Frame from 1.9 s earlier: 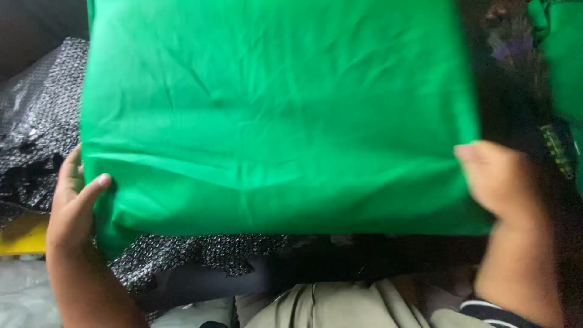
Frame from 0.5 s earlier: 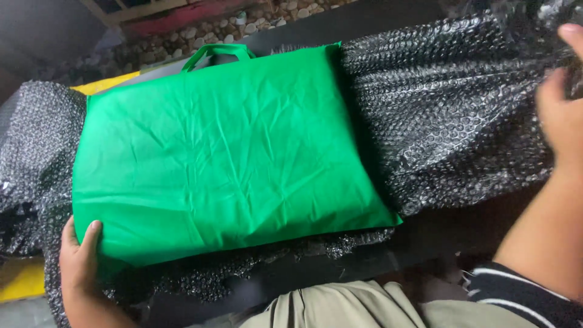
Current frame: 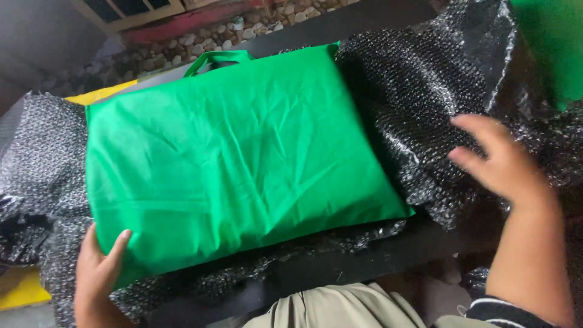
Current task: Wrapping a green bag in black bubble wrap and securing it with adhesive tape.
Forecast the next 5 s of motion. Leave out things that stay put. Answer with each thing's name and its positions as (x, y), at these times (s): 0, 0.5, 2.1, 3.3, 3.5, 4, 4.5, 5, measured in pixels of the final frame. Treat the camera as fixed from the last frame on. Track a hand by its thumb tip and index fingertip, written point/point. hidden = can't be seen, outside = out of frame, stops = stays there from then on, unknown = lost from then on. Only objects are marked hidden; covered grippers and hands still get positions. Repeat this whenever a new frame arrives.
green fabric bag: (232, 159) (273, 135) (322, 125) (290, 131) (301, 133) (289, 132) (288, 130) (290, 138)
black bubble wrap sheet: (428, 118) (447, 90) (118, 205) (141, 225) (152, 224) (142, 237) (142, 235) (153, 232)
left hand: (126, 237)/(109, 221) (190, 235)/(173, 205) (215, 222)/(193, 195) (113, 311)/(88, 310) (102, 310)/(88, 304) (76, 324)/(76, 304) (110, 314)/(96, 299) (92, 308)/(101, 292)
right hand: (452, 154)/(457, 122) (433, 157)/(450, 128) (497, 120)/(491, 122) (314, 194)/(309, 175) (328, 177)/(317, 165) (280, 236)/(296, 246) (209, 234)/(176, 219) (232, 224)/(216, 216)

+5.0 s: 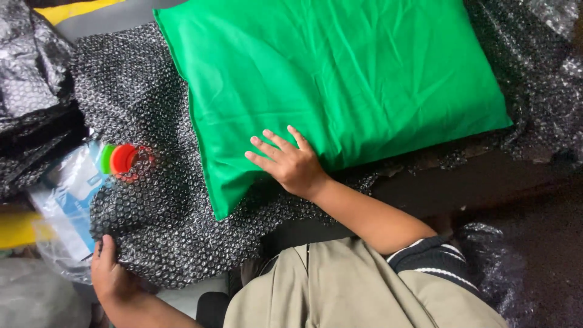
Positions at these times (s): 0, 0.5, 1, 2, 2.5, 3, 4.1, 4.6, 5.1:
green fabric bag: (332, 77) (329, 71) (351, 59) (351, 59) (351, 59) (351, 59) (317, 61) (328, 77) (328, 77)
black bubble wrap sheet: (164, 173) (153, 183) (168, 141) (230, 151) (229, 132) (242, 132) (519, 84) (514, 55) (489, 60)
left hand: (106, 240)/(113, 226) (91, 253)/(100, 259) (178, 178)/(170, 166) (184, 121)/(178, 110) outside (209, 27)/outside (235, 141)/(208, 84) (235, 135)/(202, 92) (240, 137)/(207, 95)
right hand: (264, 162)/(250, 152) (261, 166)/(244, 154) (259, 181)/(247, 150) (279, 168)/(275, 155) (281, 165)/(275, 152) (278, 177)/(276, 159) (419, 99)/(417, 96) (550, 60)/outside outside

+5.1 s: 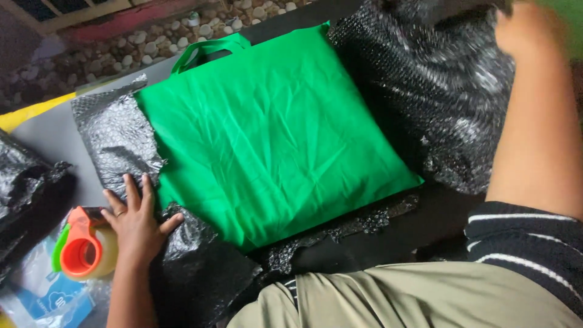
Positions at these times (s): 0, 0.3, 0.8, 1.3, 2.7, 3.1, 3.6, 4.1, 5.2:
black bubble wrap sheet: (428, 91) (339, 105) (246, 133) (242, 141) (244, 177) stops
left hand: (185, 213)/(147, 177) (192, 214)/(156, 173) (166, 213)/(146, 177) (97, 185)/(142, 179) (129, 196)/(137, 171) (140, 193)/(146, 177) (155, 198)/(147, 181) (150, 202)/(133, 178) (97, 211)/(120, 182)
right hand: (504, 15)/(520, 16) (298, 49)/(299, 44) (154, 193)/(155, 192) outside/(195, 308) (402, 177)/(403, 157) (423, 181)/(421, 171) (438, 216)/(441, 199) (414, 231)/(416, 221) (414, 216)/(408, 203)

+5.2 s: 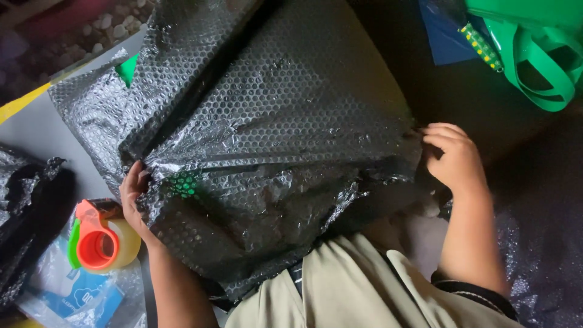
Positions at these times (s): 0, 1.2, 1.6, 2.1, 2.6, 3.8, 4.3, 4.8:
black bubble wrap sheet: (264, 137) (267, 136) (269, 136) (271, 136) (272, 132) (253, 126) (240, 126) (240, 113)
left hand: (127, 195)/(138, 167) (154, 184)/(139, 162) (138, 185)/(139, 163) (131, 194)/(143, 163) (142, 191)/(146, 164) (160, 196)/(145, 178) (145, 195)/(140, 172) (183, 184)/(142, 155)
right hand: (431, 152)/(424, 141) (434, 128)/(436, 125) (461, 156)/(464, 156) (477, 160)/(480, 157) (475, 157)/(485, 162) outside/(233, 1) (176, 5)/(197, 1) (170, 165)/(142, 125)

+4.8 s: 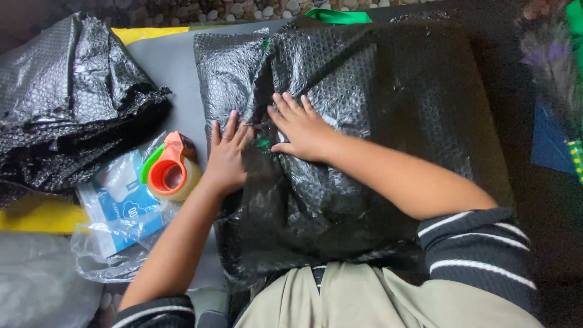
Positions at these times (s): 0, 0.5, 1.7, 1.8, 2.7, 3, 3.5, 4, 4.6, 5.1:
black bubble wrap sheet: (351, 141) (345, 141) (352, 141) (352, 142) (342, 146) (342, 144) (338, 148) (337, 149) (337, 145) (333, 157)
left hand: (267, 171)/(250, 129) (265, 155)/(267, 132) (249, 148)/(233, 105) (274, 178)/(252, 124) (249, 159)/(234, 122) (254, 148)/(236, 116) (258, 147)/(238, 115) (258, 147)/(238, 115) (258, 147)/(238, 113) (261, 143)/(244, 110)
right hand: (273, 151)/(271, 108) (293, 94)/(286, 116) (251, 181)/(240, 133) (253, 180)/(246, 135) (244, 178)/(237, 118) (318, 124)/(321, 88) (375, 90)/(391, 91) (394, 84)/(397, 89) (419, 173)/(434, 141) (391, 219)/(435, 199)

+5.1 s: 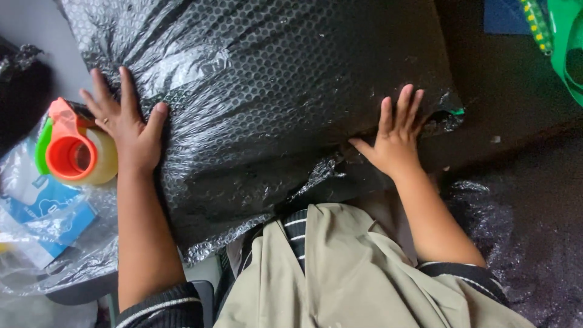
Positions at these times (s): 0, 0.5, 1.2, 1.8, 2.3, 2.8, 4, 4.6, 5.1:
green fabric bag: (273, 77) (273, 77) (297, 51) (362, 23) (339, 28) stops
black bubble wrap sheet: (269, 91) (268, 88) (292, 63) (363, 42) (345, 43) stops
orange tape dispenser: (76, 149) (76, 149) (76, 149) (76, 149) (76, 149) (102, 155) (287, 176) (285, 172) (281, 170)
left hand: (167, 105)/(125, 70) (163, 118)/(126, 83) (178, 97)/(138, 63) (244, 52)/(217, 15) (120, 158)/(24, 149) (134, 177)/(61, 155) (301, 219)/(262, 149) (306, 204)/(293, 190) (307, 206)/(290, 193)
right hand: (350, 137)/(386, 101) (425, 150)/(432, 123) (495, 69)/(495, 59) (518, 83)/(540, 65) (523, 85)/(536, 64) (526, 92)/(535, 76) (296, 154)/(301, 147) (294, 150)/(298, 149) (294, 171)/(308, 171)

